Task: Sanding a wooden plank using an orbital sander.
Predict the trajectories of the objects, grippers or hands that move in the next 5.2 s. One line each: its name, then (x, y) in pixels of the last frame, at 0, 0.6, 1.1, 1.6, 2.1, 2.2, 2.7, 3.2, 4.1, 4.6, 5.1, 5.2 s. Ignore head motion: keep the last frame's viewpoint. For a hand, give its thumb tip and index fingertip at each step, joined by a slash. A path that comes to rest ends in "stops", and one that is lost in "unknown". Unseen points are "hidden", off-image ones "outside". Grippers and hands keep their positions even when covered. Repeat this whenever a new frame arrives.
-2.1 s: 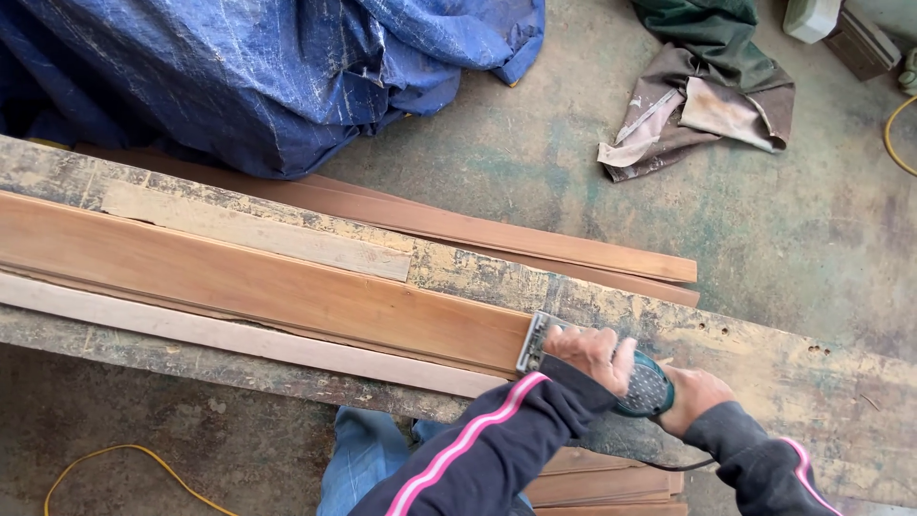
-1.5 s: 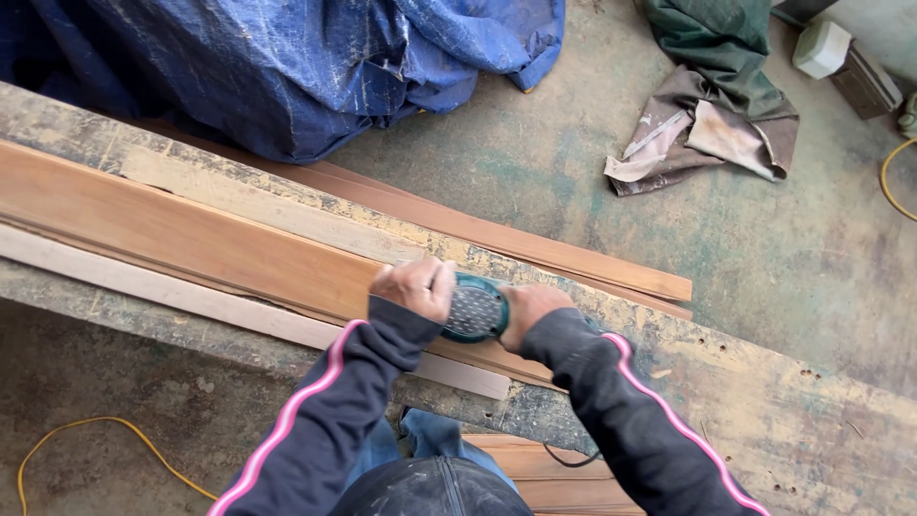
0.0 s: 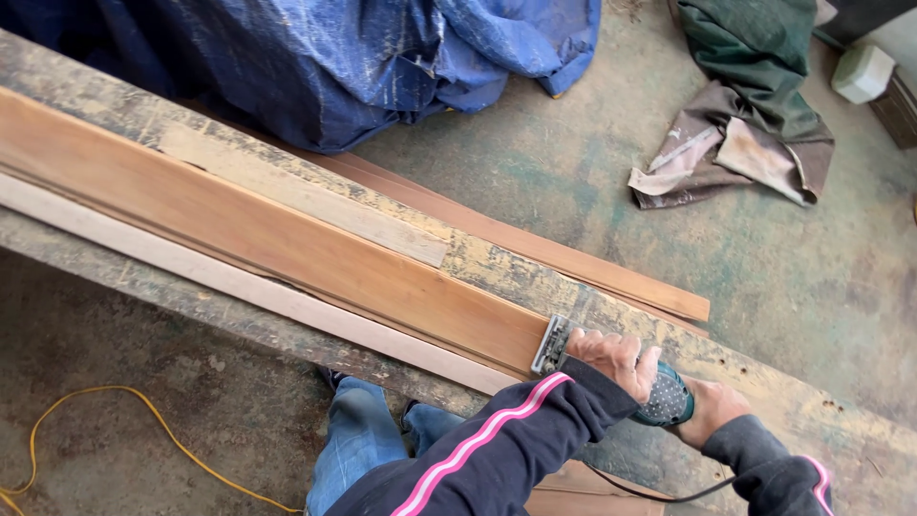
teal orbital sander: (659, 396) (517, 366) (367, 311) (333, 293) (455, 343) (449, 340) (381, 302) (435, 327) (395, 311) (323, 271) (479, 348) (514, 354)
left hand: (654, 356)/(631, 358) (502, 323)/(480, 322) (342, 260)/(332, 274) (313, 230)/(311, 244) (424, 282)/(414, 288) (418, 279)/(408, 287) (347, 242)/(345, 253) (407, 269)/(396, 281) (370, 248)/(363, 260) (292, 203)/(290, 227) (449, 290)/(438, 299) (491, 295)/(474, 306)
right hand: (663, 420)/(668, 393) (533, 388)/(542, 364) (390, 337)/(404, 313) (343, 325)/(365, 295) (473, 368)/(493, 347) (466, 364)/(487, 342) (400, 330)/(419, 302) (451, 353)/(465, 326) (414, 338)/(430, 308) (346, 303)/(365, 280) (501, 371)/(512, 344) (532, 378)/(544, 352)

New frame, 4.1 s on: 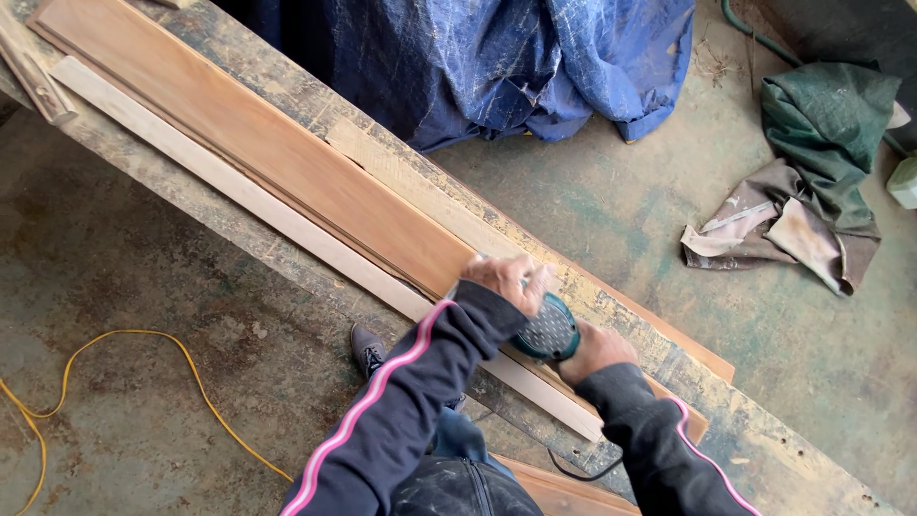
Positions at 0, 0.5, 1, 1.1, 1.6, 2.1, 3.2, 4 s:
teal orbital sander: (545, 328) (490, 279) (610, 378) (640, 390) (647, 382) (514, 290) (457, 252) (498, 294)
left hand: (549, 269)/(529, 276) (487, 213)/(468, 232) (615, 322)/(590, 326) (652, 334)/(620, 339) (659, 332)/(632, 334) (512, 228)/(495, 241) (452, 181)/(436, 200) (490, 219)/(478, 227)
right hand: (551, 356)/(563, 330) (503, 313)/(516, 293) (615, 402)/(623, 377) (640, 414)/(649, 391) (637, 408)/(655, 387) (514, 325)/(537, 307) (459, 289)/(484, 275) (502, 328)/(528, 319)

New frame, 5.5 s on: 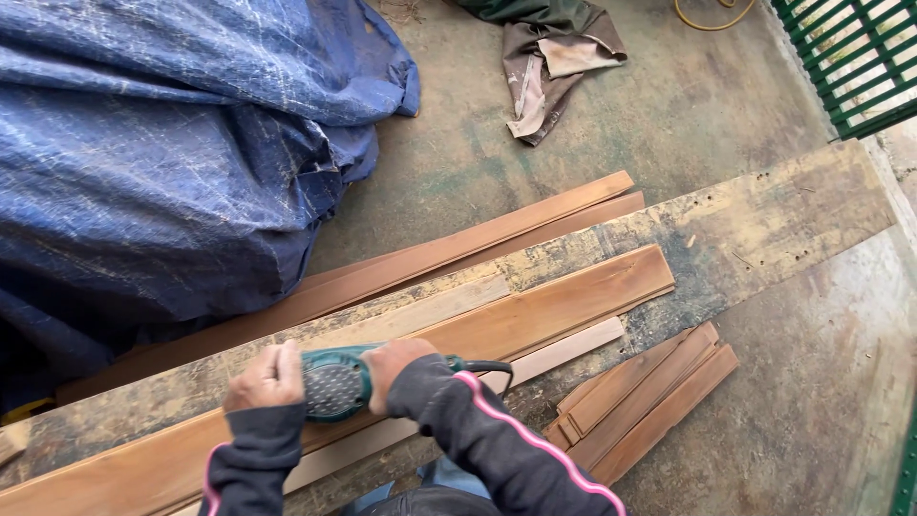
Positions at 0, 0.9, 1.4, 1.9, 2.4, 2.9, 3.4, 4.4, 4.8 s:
teal orbital sander: (334, 386) (569, 328) (483, 329) (367, 388) (180, 462) outside outside outside outside
left hand: (287, 343)/(288, 363) (543, 303)/(529, 314) (448, 317)/(437, 335) (307, 392)/(303, 400) (102, 457)/(114, 464) outside outside outside outside
right hand: (381, 401)/(379, 378) (585, 343)/(581, 321) (512, 332)/(502, 317) (409, 380)/(396, 357) (226, 470)/(228, 432) outside outside outside/(106, 488) outside/(129, 483)

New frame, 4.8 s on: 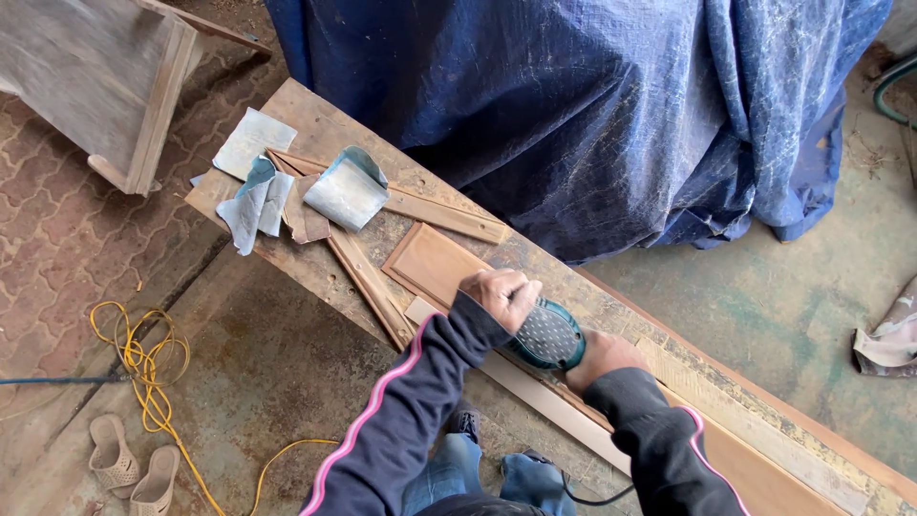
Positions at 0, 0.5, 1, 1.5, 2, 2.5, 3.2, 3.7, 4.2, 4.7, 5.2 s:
teal orbital sander: (546, 334) (440, 247) (390, 224) (474, 266) (608, 382) (594, 385) (504, 276) (440, 241) (542, 307) (709, 442) (770, 512)
left hand: (536, 281)/(521, 295) (425, 191)/(417, 207) (370, 166)/(374, 185) (456, 210)/(447, 228) (599, 330)/(581, 343) (608, 336)/(580, 343) (500, 217)/(484, 234) (425, 182)/(415, 202) (534, 248)/(518, 262) (719, 389)/(696, 395) (786, 464)/(765, 471)
right hand: (557, 367)/(572, 349) (458, 288)/(472, 269) (418, 265)/(424, 239) (489, 306)/(504, 288) (611, 417)/(627, 395) (600, 421)/(611, 397) (520, 318)/(532, 298) (460, 282)/(474, 258) (550, 352)/(568, 327) (698, 473)/(718, 453) outside

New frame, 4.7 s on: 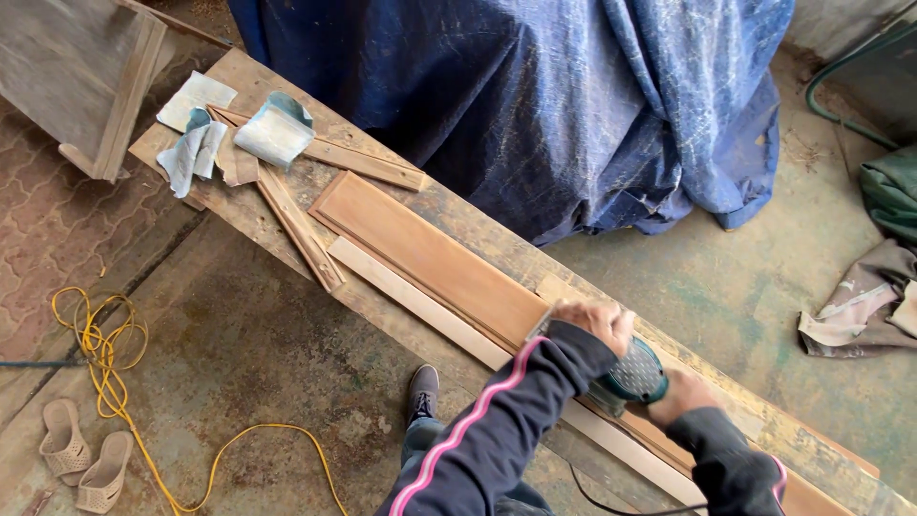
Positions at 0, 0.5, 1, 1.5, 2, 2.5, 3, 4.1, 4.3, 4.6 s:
teal orbital sander: (632, 370) (689, 432) (590, 356) (458, 271) (363, 200) (364, 209) (525, 310) outside (777, 496) (696, 422)
left hand: (630, 310)/(614, 322) (691, 377)/(676, 387) (587, 300)/(572, 308) (449, 215)/(437, 234) (353, 144)/(344, 164) (357, 153)/(360, 165) (531, 256)/(520, 266) (838, 474)/(810, 473) (792, 445)/(774, 450) (700, 370)/(677, 380)
right hand: (628, 405)/(649, 389) (675, 460)/(700, 449) (589, 390)/(610, 371) (466, 309)/(487, 290) (374, 238)/(398, 220) (385, 250)/(403, 239) (545, 352)/(549, 335) outside outside/(773, 504) (691, 458)/(705, 436)

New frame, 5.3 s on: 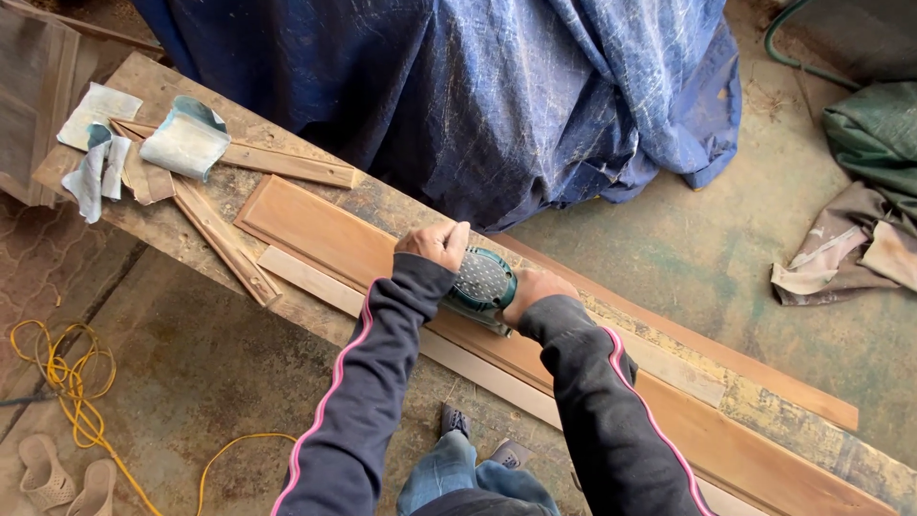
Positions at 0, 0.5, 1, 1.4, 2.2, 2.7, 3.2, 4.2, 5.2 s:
teal orbital sander: (481, 278) (535, 313) (683, 413) (814, 490) (785, 505) (731, 469) (719, 465) (486, 326) (795, 488)
left hand: (464, 223)/(454, 241) (523, 259)/(509, 276) (680, 361)/(659, 372) (824, 444)/(798, 451) (788, 459)/(774, 466) (726, 424)/(713, 432) (718, 422)/(704, 427) (472, 271)/(463, 283) (798, 443)/(785, 454)
right hand: (500, 317)/(507, 293) (547, 352)/(559, 329) (683, 451)/(692, 420) (800, 515)/(815, 500) outside/(784, 497) (727, 498)/(738, 474) (710, 487)/(723, 459) (512, 363)/(510, 335) outside/(793, 475)

